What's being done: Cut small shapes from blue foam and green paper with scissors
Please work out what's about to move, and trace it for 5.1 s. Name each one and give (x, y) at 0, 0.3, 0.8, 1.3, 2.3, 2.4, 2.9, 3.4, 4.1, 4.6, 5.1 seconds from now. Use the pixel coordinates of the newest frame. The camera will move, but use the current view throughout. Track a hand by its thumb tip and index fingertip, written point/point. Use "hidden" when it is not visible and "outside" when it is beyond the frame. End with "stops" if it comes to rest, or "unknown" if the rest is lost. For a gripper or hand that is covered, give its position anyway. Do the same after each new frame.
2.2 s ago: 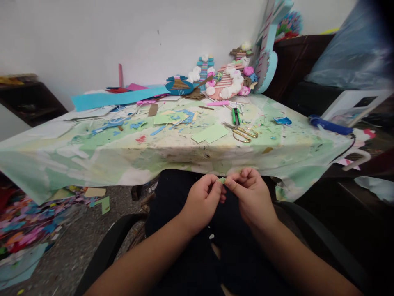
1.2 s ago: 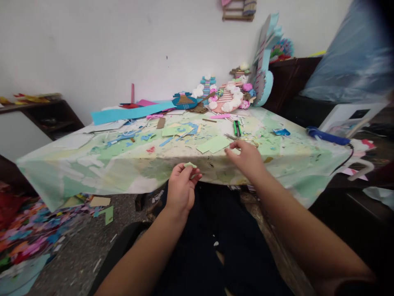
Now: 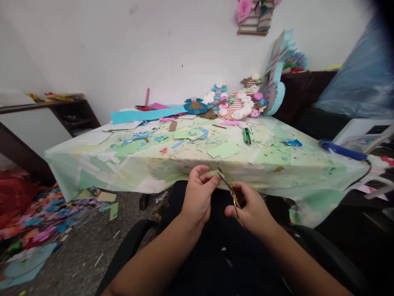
gold-handled scissors: (231, 190) (233, 191) (235, 191) (249, 181) (249, 176) (248, 178) (244, 199) (243, 197) (249, 192) (260, 186) (262, 188)
small green paper piece: (214, 173) (219, 178) (221, 178) (223, 177) (231, 183) (227, 180) (231, 188) (233, 185) (228, 180) (237, 194) (239, 197)
left hand: (220, 176)/(207, 169) (225, 181)/(213, 172) (227, 182)/(215, 173) (227, 180)/(224, 173) (233, 186)/(231, 189) (229, 180)/(227, 184) (231, 185)/(229, 196) (233, 187)/(232, 197) (230, 181)/(229, 187) (238, 195)/(238, 196) (241, 199)/(237, 198)
right hand: (222, 206)/(228, 190) (224, 207)/(230, 194) (227, 203)/(238, 201) (238, 186)/(239, 189) (234, 182)/(238, 182) (234, 182)/(239, 185) (233, 204)/(243, 203) (233, 205)/(241, 205) (236, 202)/(249, 203) (239, 193)/(244, 192) (241, 195)/(244, 193)

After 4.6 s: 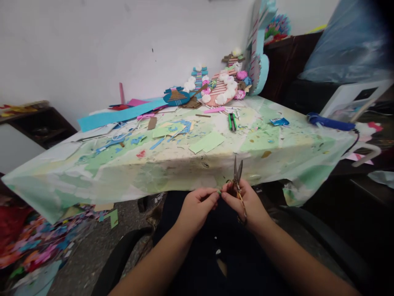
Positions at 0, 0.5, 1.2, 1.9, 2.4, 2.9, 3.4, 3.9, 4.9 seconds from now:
gold-handled scissors: (238, 186) (241, 186) (245, 195) (232, 207) (231, 209) (234, 207) (233, 208) (231, 210) (248, 206)
small green paper piece: (220, 192) (222, 195) (227, 204) (218, 194) (223, 197) (226, 200) (222, 199) (220, 208) (230, 212)
left hand: (220, 194)/(222, 194) (224, 199)/(220, 197) (225, 199)/(227, 204) (222, 196)/(221, 195) (224, 197)/(223, 199) (228, 202)/(225, 204) (225, 201)/(224, 206) (220, 209)/(222, 212) (230, 211)/(230, 217)
right hand: (221, 192)/(227, 189) (224, 193)/(228, 189) (228, 202)/(234, 195) (225, 215)/(233, 210) (224, 211)/(232, 208) (226, 215)/(234, 212) (224, 215)/(237, 213) (225, 220)/(237, 217) (232, 209)/(240, 209)

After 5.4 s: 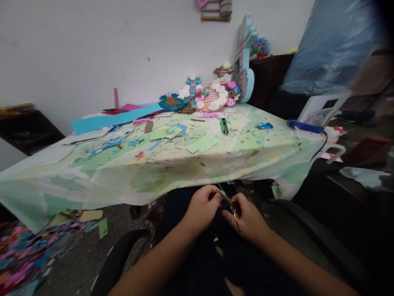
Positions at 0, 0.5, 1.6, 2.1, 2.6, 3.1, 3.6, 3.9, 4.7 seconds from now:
gold-handled scissors: (231, 206) (231, 204) (240, 198) (243, 194) (230, 206) (229, 204) (228, 204) (229, 204) (234, 200)
small green paper piece: (222, 194) (224, 199) (225, 200) (228, 201) (221, 194) (225, 194) (224, 193) (223, 196) (214, 187)
left hand: (221, 194)/(223, 199) (225, 194)/(223, 198) (228, 201)/(230, 201) (227, 199)/(227, 200) (222, 192)/(220, 193) (226, 194)/(222, 196) (225, 194)/(222, 195) (224, 194)/(223, 196) (216, 187)/(216, 187)
right hand: (223, 212)/(232, 207) (223, 212)/(234, 210) (226, 202)/(232, 200) (231, 198)/(237, 199) (221, 212)/(230, 208) (222, 209)/(229, 207) (222, 209)/(230, 208) (222, 209)/(231, 208) (226, 206)/(234, 207)

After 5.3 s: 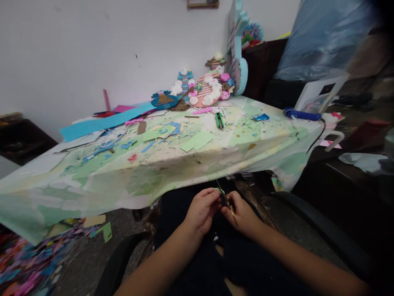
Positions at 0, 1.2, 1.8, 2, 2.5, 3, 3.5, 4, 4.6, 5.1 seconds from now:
gold-handled scissors: (227, 201) (234, 191) (239, 192) (239, 192) (241, 194) (242, 193) (234, 186) (236, 177) (217, 207) (220, 202)
notched light green paper sheet: (197, 141) (197, 141) (197, 141) (197, 141) (197, 141) (201, 139) (210, 156) (218, 160) (193, 162) (207, 169)
left hand: (221, 192)/(220, 194) (149, 127)/(148, 128) (121, 142)/(118, 143) unknown
right hand: (220, 207)/(226, 204) (233, 193)/(228, 202) (235, 193)/(232, 201) (235, 191)/(232, 200) (236, 192)/(233, 201) (238, 193)/(235, 200) (224, 189)/(224, 188) (226, 170)/(233, 171) (211, 208)/(219, 207) (213, 205)/(222, 207)

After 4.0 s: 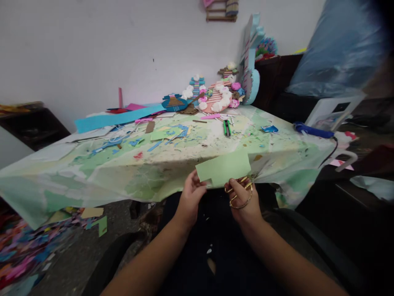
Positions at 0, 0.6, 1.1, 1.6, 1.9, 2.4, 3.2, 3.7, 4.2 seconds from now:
gold-handled scissors: (240, 187) (217, 216) (220, 212) (221, 211) (221, 210) (220, 212) (222, 212) stops
notched light green paper sheet: (223, 169) (197, 167) (211, 176) (213, 178) (214, 179) (213, 178) (213, 179) (212, 179) (211, 181)
left hand: (204, 186)/(200, 172) (197, 180)/(196, 178) (209, 188)/(207, 188) (210, 190)/(209, 191) (211, 191)/(210, 190) (209, 189)/(208, 188) (210, 191)/(209, 196) (210, 191)/(209, 195) (211, 194)/(215, 188)
right hand: (231, 179)/(237, 181) (211, 217)/(219, 217) (213, 214)/(222, 217) (215, 215)/(223, 221) (215, 216)/(223, 221) stops

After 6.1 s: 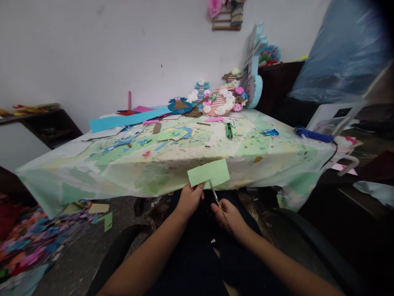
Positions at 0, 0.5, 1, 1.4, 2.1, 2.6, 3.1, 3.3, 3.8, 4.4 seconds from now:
gold-handled scissors: (217, 201) (215, 202) (215, 202) (216, 203) (217, 205) (218, 205) (217, 203) (213, 180) (213, 149) (225, 137)
notched light green paper sheet: (209, 173) (210, 176) (210, 175) (211, 175) (212, 177) (212, 176) (213, 173) (210, 152) (210, 133) (202, 136)
left hand: (205, 182)/(204, 193) (206, 184)/(206, 194) (206, 184)/(205, 194) (206, 185)/(205, 197) (208, 185)/(206, 197) (207, 185)/(206, 194) (208, 182)/(206, 191) (206, 161)/(203, 168) (204, 134)/(205, 138) (184, 156)/(182, 156)
right hand: (211, 205)/(218, 211) (210, 209)/(217, 214) (208, 208)/(216, 214) (210, 209)/(217, 215) (211, 208)/(217, 216) (212, 209)/(218, 216) (211, 208)/(220, 214) (207, 184)/(215, 192) (203, 146)/(210, 155) (222, 145)/(228, 144)

